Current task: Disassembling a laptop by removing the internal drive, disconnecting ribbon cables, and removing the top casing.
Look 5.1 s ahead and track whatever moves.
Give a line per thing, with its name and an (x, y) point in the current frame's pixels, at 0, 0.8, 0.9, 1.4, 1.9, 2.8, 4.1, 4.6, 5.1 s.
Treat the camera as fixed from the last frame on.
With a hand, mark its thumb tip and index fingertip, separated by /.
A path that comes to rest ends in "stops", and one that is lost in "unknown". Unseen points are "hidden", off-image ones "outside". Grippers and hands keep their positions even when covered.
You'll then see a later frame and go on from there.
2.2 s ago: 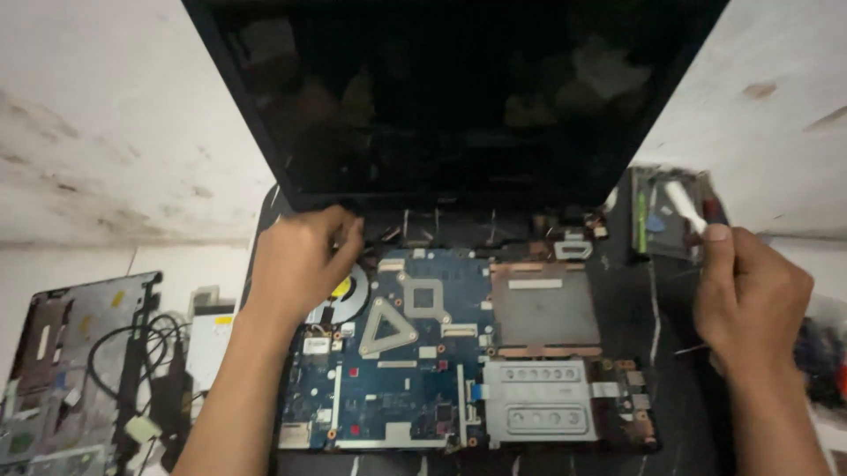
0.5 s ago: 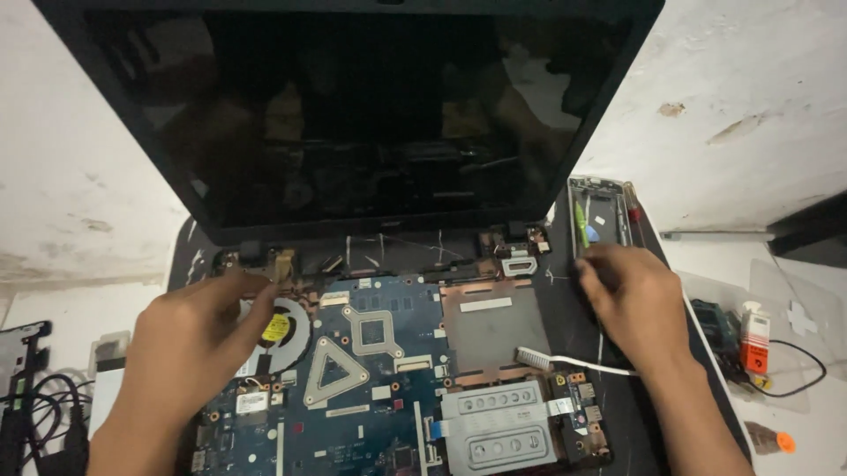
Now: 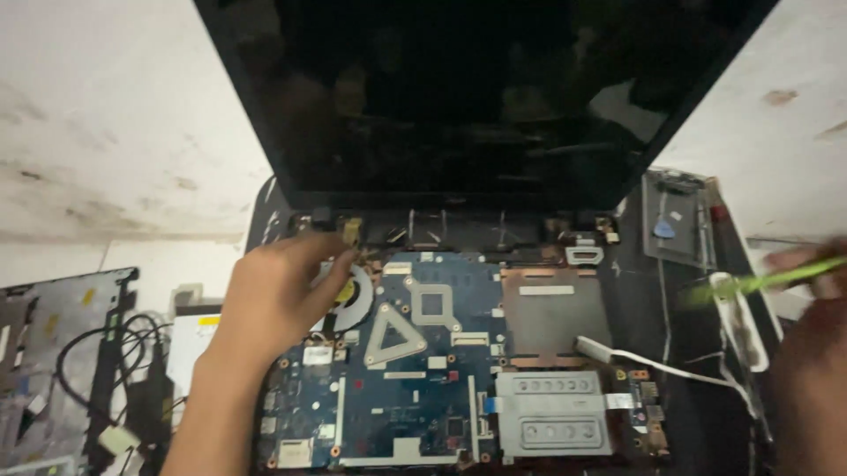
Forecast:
green screwdriver: (616, 257) (523, 334) (519, 341) (505, 322) (509, 324) (538, 309) (520, 358) (516, 361) (517, 371)
left hand: (348, 261)/(348, 254) (408, 307)/(406, 264) (410, 313)/(408, 262) (417, 324)/(416, 258) (417, 322)/(415, 259) (418, 336)/(414, 260) stops

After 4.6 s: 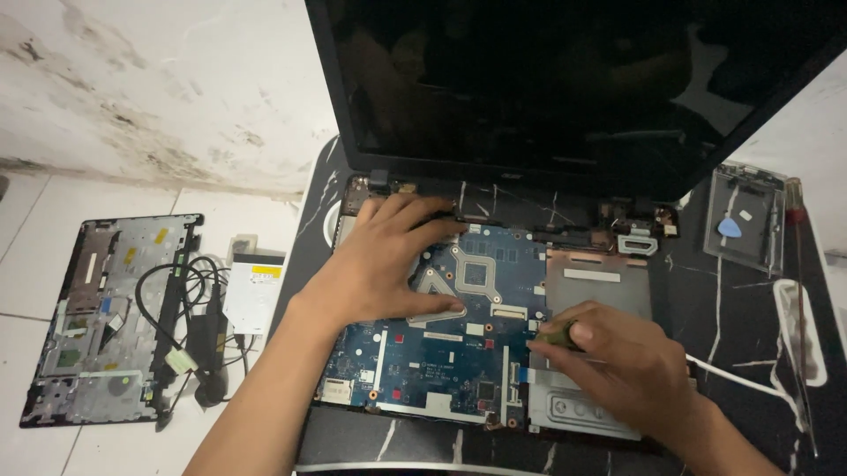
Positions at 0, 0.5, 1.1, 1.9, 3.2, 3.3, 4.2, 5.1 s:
green screwdriver: (556, 337) (555, 347) (558, 338) (557, 338) (555, 326) (555, 330) (574, 313) (555, 331)
right hand: (537, 363)/(577, 316) (542, 370)/(571, 327) (550, 361)/(576, 324) (550, 359)/(578, 313) (548, 355)/(569, 304) (546, 358)/(568, 300) (570, 339)/(604, 275) (552, 360)/(570, 310)

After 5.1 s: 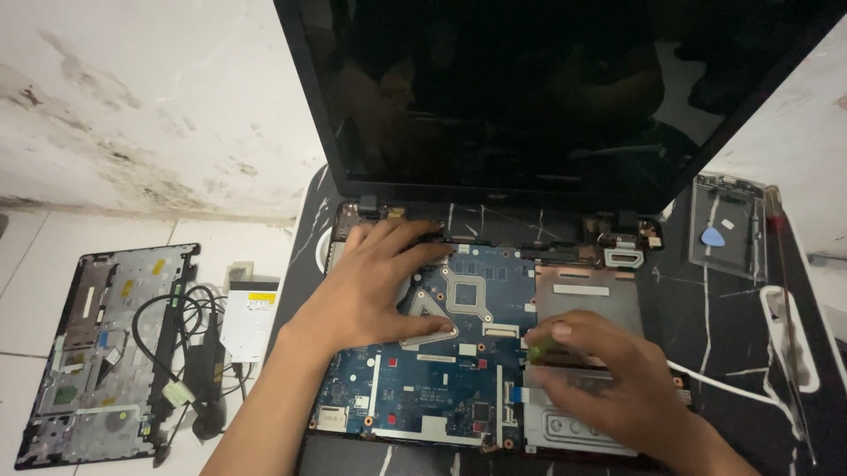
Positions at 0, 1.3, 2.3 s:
green screwdriver: (543, 346) (559, 326) (550, 337)
right hand: (542, 376)/(555, 326) (558, 353)/(586, 295) (539, 364)/(551, 326)

